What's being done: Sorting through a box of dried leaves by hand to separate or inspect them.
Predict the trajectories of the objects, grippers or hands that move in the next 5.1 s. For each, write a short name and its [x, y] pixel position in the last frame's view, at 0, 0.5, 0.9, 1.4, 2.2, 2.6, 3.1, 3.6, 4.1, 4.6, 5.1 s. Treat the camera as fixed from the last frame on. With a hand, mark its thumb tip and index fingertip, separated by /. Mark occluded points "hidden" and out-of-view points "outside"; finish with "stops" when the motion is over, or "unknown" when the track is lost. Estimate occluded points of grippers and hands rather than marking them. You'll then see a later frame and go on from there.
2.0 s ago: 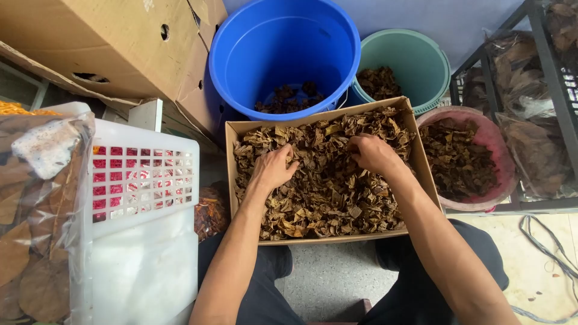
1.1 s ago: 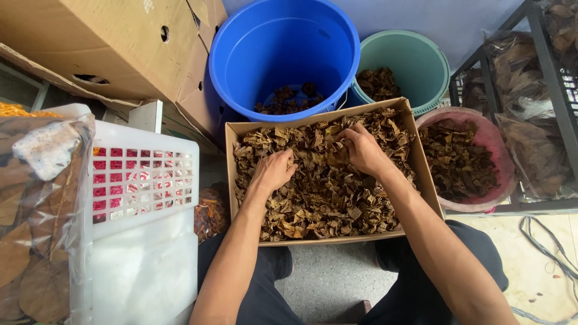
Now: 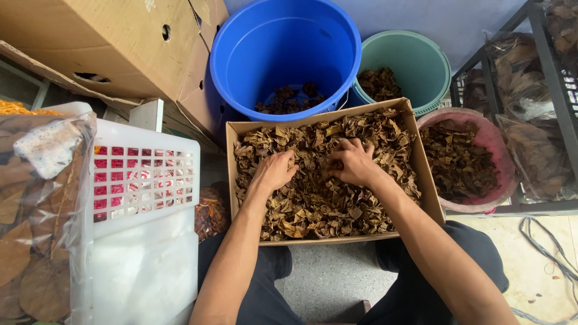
left hand: [294, 168]/[289, 167] [299, 164]/[287, 171] [288, 154]/[287, 151] [291, 166]/[296, 159] [306, 145]/[295, 155] [299, 158]/[293, 165] [306, 157]/[298, 176] [300, 166]/[302, 167] [296, 158]/[301, 166] [303, 162]/[295, 179] [292, 173]/[299, 172]
right hand: [329, 174]/[331, 164] [338, 152]/[333, 137] [329, 148]/[342, 163] [325, 166]/[332, 171] [325, 162]/[331, 157] [332, 142]/[351, 162] [326, 166]/[342, 183] [321, 179]/[322, 172] [323, 174]/[332, 180] [322, 167]/[338, 184] [330, 183]/[321, 161]

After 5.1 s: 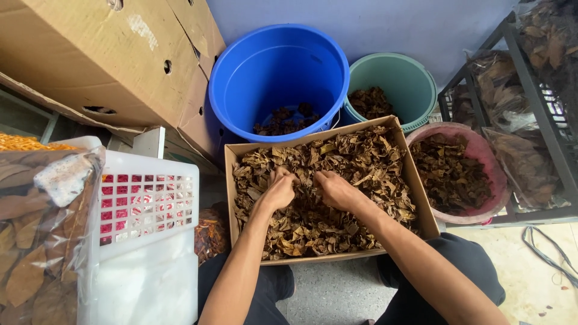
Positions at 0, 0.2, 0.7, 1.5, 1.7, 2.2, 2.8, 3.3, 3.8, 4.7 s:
handful of dark dried leaf pieces: hidden hidden hidden hidden hidden hidden [265, 124] [275, 108] hidden hidden
handful of brown dried leaf pieces: hidden hidden hidden hidden hidden hidden [314, 162] [303, 107] hidden hidden
left hand: [289, 188]/[296, 186] [297, 185]/[306, 175] [308, 180]/[292, 195] [310, 184]/[298, 199] [308, 182]/[297, 201] [300, 176]/[293, 194] [263, 135]/[267, 119] [275, 114]/[274, 88] [276, 133]/[281, 122] [276, 210]/[275, 196]
right hand: [327, 196]/[317, 175] [315, 195]/[316, 192] [315, 187]/[333, 199] [311, 196]/[331, 198] [311, 194]/[329, 205] [311, 196]/[326, 208] [321, 172]/[314, 151] [309, 120]/[302, 96] [316, 142]/[312, 115] [322, 197]/[320, 183]

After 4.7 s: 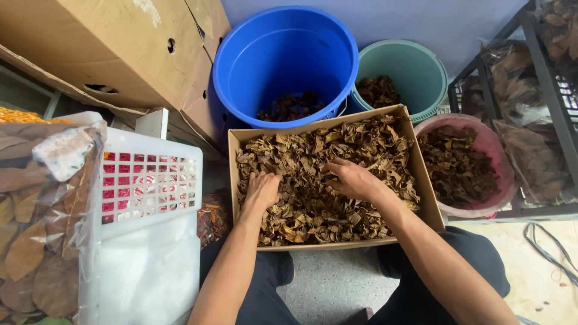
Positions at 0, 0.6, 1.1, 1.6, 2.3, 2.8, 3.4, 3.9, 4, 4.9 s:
left hand: [278, 196]/[278, 182] [279, 163]/[285, 161] [274, 143]/[279, 147] [280, 160]/[271, 142] [274, 161]/[276, 156] [312, 186]/[308, 163] [285, 154]/[291, 153] [289, 157]/[285, 169] [287, 162]/[293, 165] [283, 175]/[284, 168]

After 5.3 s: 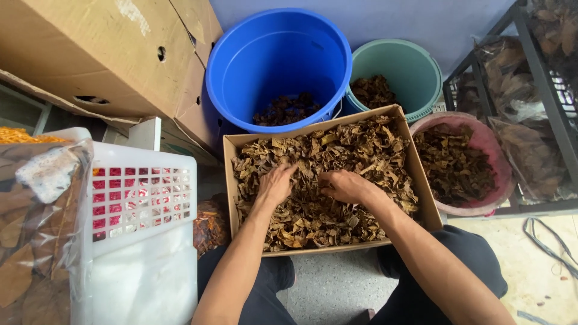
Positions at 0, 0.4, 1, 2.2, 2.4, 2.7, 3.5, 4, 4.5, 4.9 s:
left hand: [288, 186]/[297, 166] [292, 164]/[290, 162] [288, 163]/[284, 163] [289, 167]/[288, 163] [291, 165]/[289, 162] [298, 165]/[296, 163] [305, 167]/[305, 164] [304, 164]/[304, 160] [302, 163]/[302, 160] [298, 162]/[301, 161]
right hand: [324, 193]/[321, 180] [326, 174]/[324, 170] [337, 163]/[335, 156] [355, 159]/[352, 151] [372, 147]/[363, 144] [379, 152]/[382, 147] [383, 146]/[381, 135] [363, 166]/[373, 151] [364, 157]/[371, 150] [362, 159]/[352, 161]

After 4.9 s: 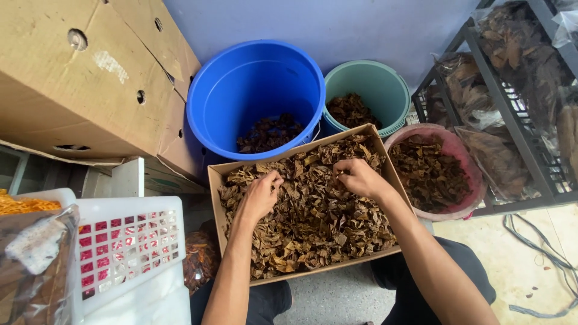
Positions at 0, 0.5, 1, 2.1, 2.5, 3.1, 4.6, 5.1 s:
small bunch of dried leaf pieces: hidden hidden hidden hidden hidden [315, 177] [282, 126] hidden
left hand: [280, 188]/[283, 187] [280, 182]/[277, 202] [274, 192]/[281, 182] [284, 184]/[278, 203] [276, 193]/[286, 188] [270, 176]/[270, 201] [270, 141]/[269, 106] [276, 174]/[285, 165]
right hand: [341, 180]/[332, 183] [312, 183]/[327, 204] [312, 194]/[307, 190] [309, 185]/[317, 192] [313, 197]/[302, 185] [306, 180]/[322, 204] [282, 142]/[280, 100] [315, 193]/[310, 172]

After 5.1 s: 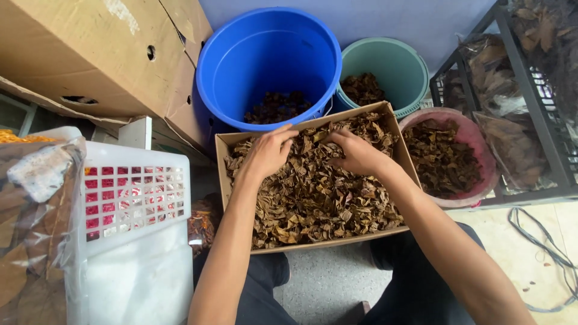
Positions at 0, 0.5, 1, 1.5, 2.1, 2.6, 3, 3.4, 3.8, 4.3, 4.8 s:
left hand: [289, 140]/[299, 133] [294, 162]/[300, 160] [300, 165]/[305, 162] [294, 163]/[301, 160] [292, 164]/[297, 159] [291, 169]/[302, 164] [293, 175]/[305, 167] [304, 206]/[307, 194] [300, 185]/[302, 183] [285, 164]/[288, 163] [274, 177]/[270, 164]
right hand: [327, 164]/[324, 142] [328, 181]/[324, 179] [324, 185]/[322, 178] [336, 166]/[330, 165] [327, 182]/[328, 169] [332, 168]/[331, 170] [329, 178]/[326, 172] [322, 171]/[325, 163] [322, 171]/[331, 172] [315, 177]/[328, 176] [318, 179]/[329, 178]

